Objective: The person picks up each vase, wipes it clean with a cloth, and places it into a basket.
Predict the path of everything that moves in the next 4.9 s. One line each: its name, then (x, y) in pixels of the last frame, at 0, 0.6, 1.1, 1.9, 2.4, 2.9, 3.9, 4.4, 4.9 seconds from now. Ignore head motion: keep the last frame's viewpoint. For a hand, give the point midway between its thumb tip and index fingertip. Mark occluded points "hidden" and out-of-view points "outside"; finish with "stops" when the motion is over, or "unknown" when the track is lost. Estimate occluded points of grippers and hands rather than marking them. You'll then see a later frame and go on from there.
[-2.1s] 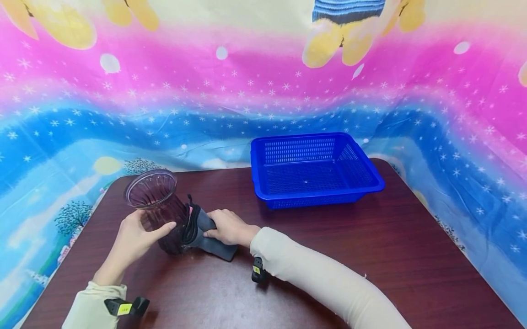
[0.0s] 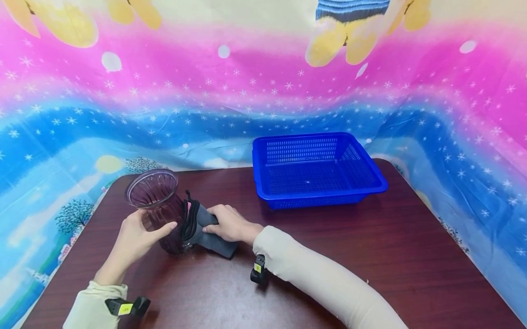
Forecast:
dark gray folded cloth: (204, 229) (200, 224) (196, 220) (197, 220) (202, 228) (205, 232) (205, 234) (205, 233) (202, 228)
right hand: (204, 226) (200, 221) (197, 217) (197, 219) (202, 225) (204, 228) (205, 230) (204, 229) (202, 225)

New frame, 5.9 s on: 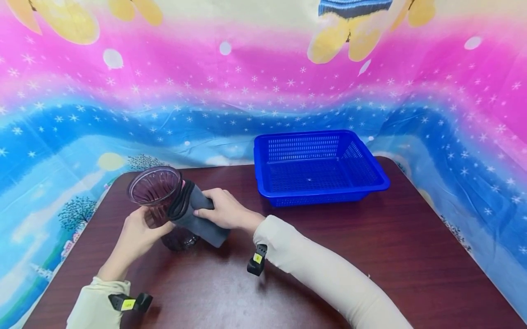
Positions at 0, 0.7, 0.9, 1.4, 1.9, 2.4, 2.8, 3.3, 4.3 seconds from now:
dark gray folded cloth: (196, 214) (203, 223) (204, 225) (206, 229) (207, 230) (207, 230) (207, 229) (203, 223) (195, 213)
right hand: (197, 211) (203, 219) (204, 221) (207, 226) (208, 227) (207, 227) (206, 226) (203, 220) (194, 210)

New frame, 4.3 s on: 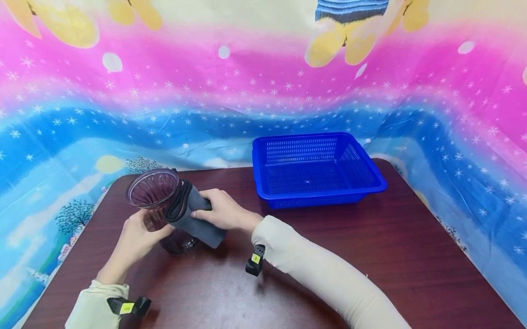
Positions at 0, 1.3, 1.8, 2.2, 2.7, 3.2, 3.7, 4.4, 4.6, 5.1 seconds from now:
dark gray folded cloth: (194, 215) (203, 229) (206, 233) stops
right hand: (193, 212) (203, 226) (207, 232) stops

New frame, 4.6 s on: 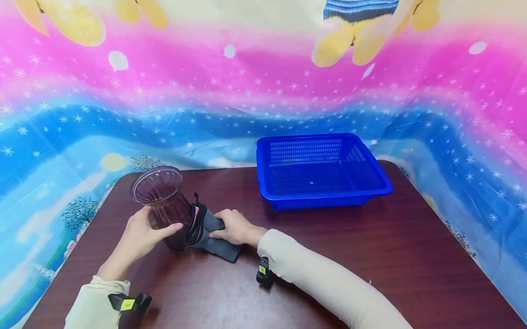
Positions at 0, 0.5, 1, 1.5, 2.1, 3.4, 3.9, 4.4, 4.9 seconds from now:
dark gray folded cloth: (209, 233) (209, 234) (209, 232) (206, 225) (198, 215) (202, 222) (207, 229) stops
right hand: (211, 232) (211, 232) (210, 232) (205, 221) (197, 212) (201, 219) (207, 226) (209, 231) (209, 230)

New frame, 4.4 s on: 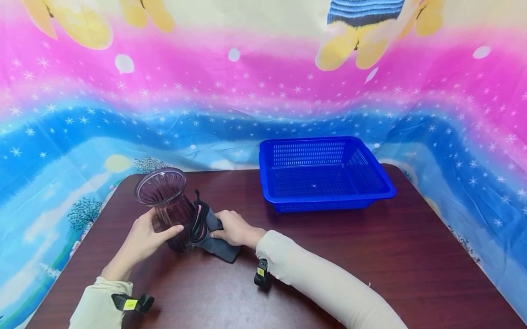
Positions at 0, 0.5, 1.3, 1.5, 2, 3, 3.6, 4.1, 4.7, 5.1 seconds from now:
dark gray folded cloth: (211, 232) (211, 233) (210, 231) (210, 230) (206, 222) (198, 209) (201, 218) (207, 227) (210, 230) (211, 230)
right hand: (212, 232) (212, 232) (212, 230) (211, 228) (205, 219) (197, 206) (200, 215) (207, 224) (210, 229) (211, 230)

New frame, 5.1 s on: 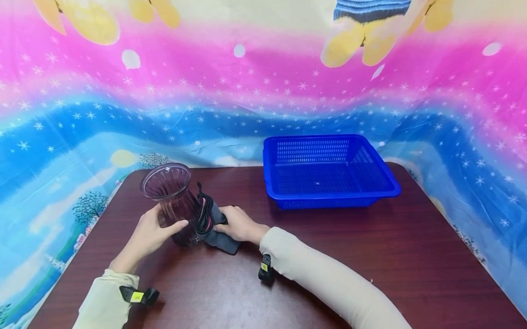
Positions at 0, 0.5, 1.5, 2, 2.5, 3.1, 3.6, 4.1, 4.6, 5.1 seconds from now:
dark gray folded cloth: (214, 226) (214, 225) (206, 212) (207, 213) (212, 222) (214, 227) (214, 228) (214, 228) (215, 226) (211, 220)
right hand: (215, 226) (214, 222) (206, 207) (206, 209) (211, 217) (215, 224) (216, 226) (215, 225) (214, 224) (210, 216)

